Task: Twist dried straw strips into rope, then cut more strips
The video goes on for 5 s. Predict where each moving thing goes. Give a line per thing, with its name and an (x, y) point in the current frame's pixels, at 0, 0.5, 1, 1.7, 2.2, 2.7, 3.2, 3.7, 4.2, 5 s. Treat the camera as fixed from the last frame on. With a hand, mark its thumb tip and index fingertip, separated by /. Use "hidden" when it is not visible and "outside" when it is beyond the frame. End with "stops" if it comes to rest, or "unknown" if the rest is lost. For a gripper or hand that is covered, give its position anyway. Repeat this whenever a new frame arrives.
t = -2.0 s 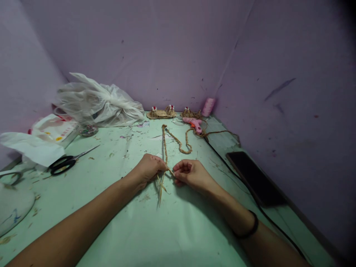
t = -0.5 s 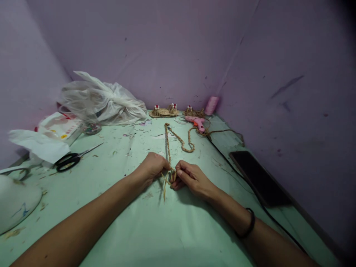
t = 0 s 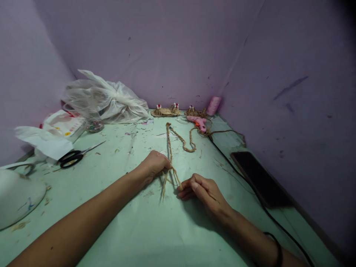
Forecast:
left hand: (170, 168)/(168, 167) (171, 166)/(168, 167) (171, 166)/(170, 166) (171, 166)/(170, 166) (171, 167)/(170, 167) (170, 167)/(169, 166) (171, 167)/(169, 167) (169, 165)/(171, 156) (172, 176)/(173, 180) (165, 161)/(165, 162)
right hand: (192, 183)/(186, 192) (192, 175)/(190, 163) (172, 173)/(174, 174) (174, 172)/(176, 174) (175, 171)/(177, 173) (174, 167)/(176, 170) (176, 175)/(177, 174) (176, 175)/(180, 175) (176, 176)/(177, 177) (179, 178)/(180, 176)

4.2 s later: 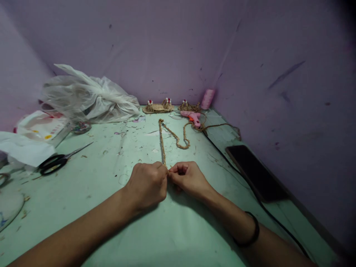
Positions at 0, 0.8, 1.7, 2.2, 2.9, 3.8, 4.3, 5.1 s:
left hand: (164, 177)/(165, 181) (156, 160)/(156, 161) (168, 164)/(165, 168) (169, 161)/(168, 166) (167, 165)/(164, 168) (166, 166)/(164, 168) (163, 171)/(160, 175) (167, 168)/(161, 171)
right hand: (168, 176)/(169, 177) (171, 178)/(172, 176) (169, 176)/(168, 177) (167, 166)/(166, 171) (173, 160)/(174, 164) (166, 162)/(164, 162) (165, 164)/(167, 167) (166, 166)/(165, 167)

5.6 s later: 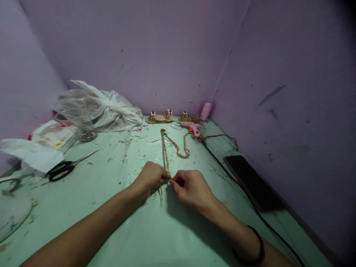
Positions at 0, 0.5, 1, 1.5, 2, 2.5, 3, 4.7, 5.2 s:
braided straw rope: (166, 154) (165, 154) (166, 154) (166, 155) (165, 154) (165, 155) (166, 155) hidden (161, 130)
left hand: (168, 177)/(166, 179) (169, 178)/(168, 179) (168, 177)/(167, 179) (166, 181)/(163, 189) (168, 168)/(169, 171) (166, 179)/(165, 181) (169, 180)/(167, 181) unknown
right hand: (174, 183)/(172, 188) (173, 178)/(178, 189) (169, 174)/(170, 176) (168, 176)/(170, 177) (167, 173)/(171, 175) (172, 178)/(170, 180) (168, 188)/(168, 194) unknown

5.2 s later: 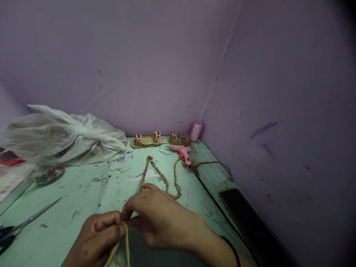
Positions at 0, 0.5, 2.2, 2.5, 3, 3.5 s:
braided straw rope: (144, 179) (143, 177) (142, 198) (147, 198) (151, 194) hidden
right hand: (134, 229)/(121, 224) (131, 223)/(123, 224) (162, 190)/(164, 197) (171, 180)/(174, 187) (160, 189)/(161, 192) unknown

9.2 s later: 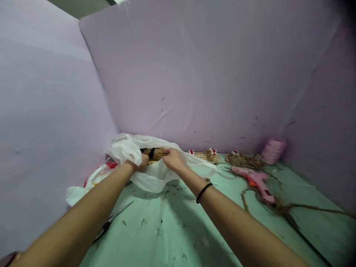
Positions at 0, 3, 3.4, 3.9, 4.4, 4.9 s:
loose bundle of dried straw husks: (156, 154) (183, 121) (185, 193) (190, 185) (189, 190) (190, 205)
compact straw bundle with black band: hidden (149, 155) (149, 155) (152, 152) (154, 153) (157, 154)
left hand: (147, 168)/(148, 166) (155, 139)/(155, 142) (184, 173)/(191, 168) (148, 149)/(146, 147) unknown
right hand: (166, 158)/(165, 152) (175, 132)/(170, 120) (176, 193)/(175, 179) (182, 187)/(179, 184) (181, 189)/(180, 183) (177, 215)/(173, 203)

